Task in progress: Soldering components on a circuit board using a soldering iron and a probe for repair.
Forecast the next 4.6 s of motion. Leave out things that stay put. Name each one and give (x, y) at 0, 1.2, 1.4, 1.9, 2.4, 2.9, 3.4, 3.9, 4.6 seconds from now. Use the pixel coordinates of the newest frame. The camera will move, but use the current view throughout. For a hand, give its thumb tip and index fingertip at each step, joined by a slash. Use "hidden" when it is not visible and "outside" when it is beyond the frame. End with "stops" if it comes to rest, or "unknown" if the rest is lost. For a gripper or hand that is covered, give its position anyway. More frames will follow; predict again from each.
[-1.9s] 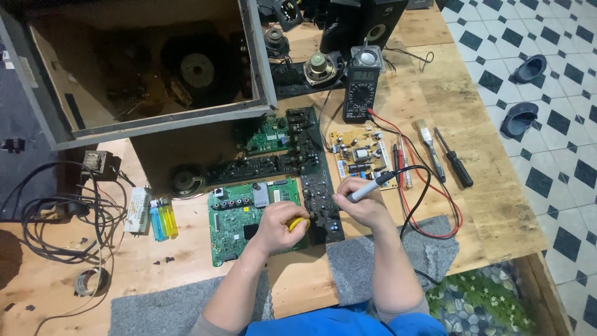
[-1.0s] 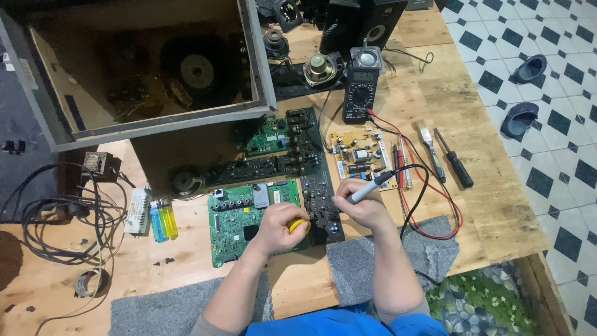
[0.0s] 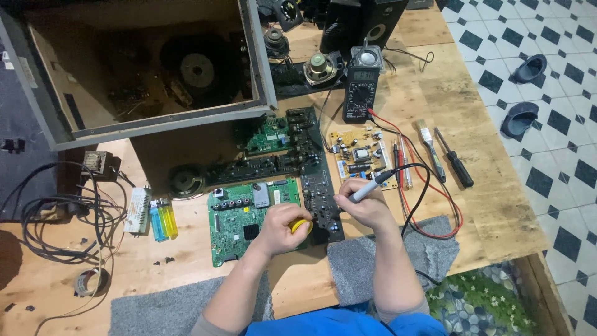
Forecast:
soldering iron with white handle: (361, 192) (359, 194) (359, 193) (361, 192) (364, 191) (360, 193) (368, 192) (361, 200) (367, 212)
right hand: (334, 195)/(345, 206) (331, 199)/(341, 209) (332, 197)/(343, 208) (333, 197)/(344, 207) (336, 195)/(347, 206) (334, 198)/(345, 207) (339, 196)/(350, 206) (335, 214)/(346, 218) (337, 227)/(332, 224)

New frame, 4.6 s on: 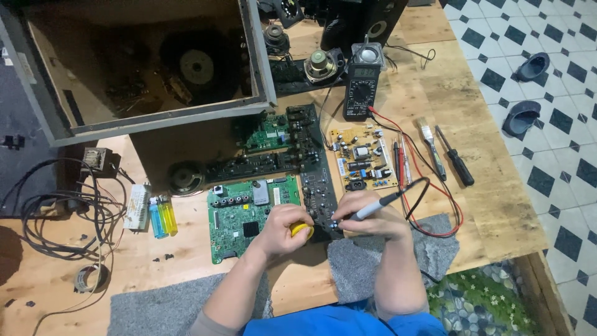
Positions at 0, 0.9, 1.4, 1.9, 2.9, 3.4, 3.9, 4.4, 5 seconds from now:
soldering iron with white handle: (366, 211) (388, 268) (389, 266) (387, 264) (393, 258) (391, 258) (377, 264) stops
yellow solder wire spool: (302, 230) (302, 229) (302, 229) (302, 230) (305, 230) (306, 231) (284, 221) (282, 248) (280, 248)
left hand: (311, 228)/(313, 227) (307, 229)/(310, 229) (307, 229)/(311, 227) (307, 229)/(311, 228) (310, 228)/(314, 230) (311, 229)/(314, 229) (287, 216)/(293, 218) (286, 243)/(291, 247) (287, 246)/(291, 247)
right hand: (336, 225)/(331, 223) (373, 254)/(368, 254) (371, 252)/(365, 252) (370, 247)/(364, 249) (378, 241)/(372, 245) (375, 241)/(370, 244) (349, 257)/(352, 246) (358, 260)/(349, 249) (352, 248)/(348, 248)

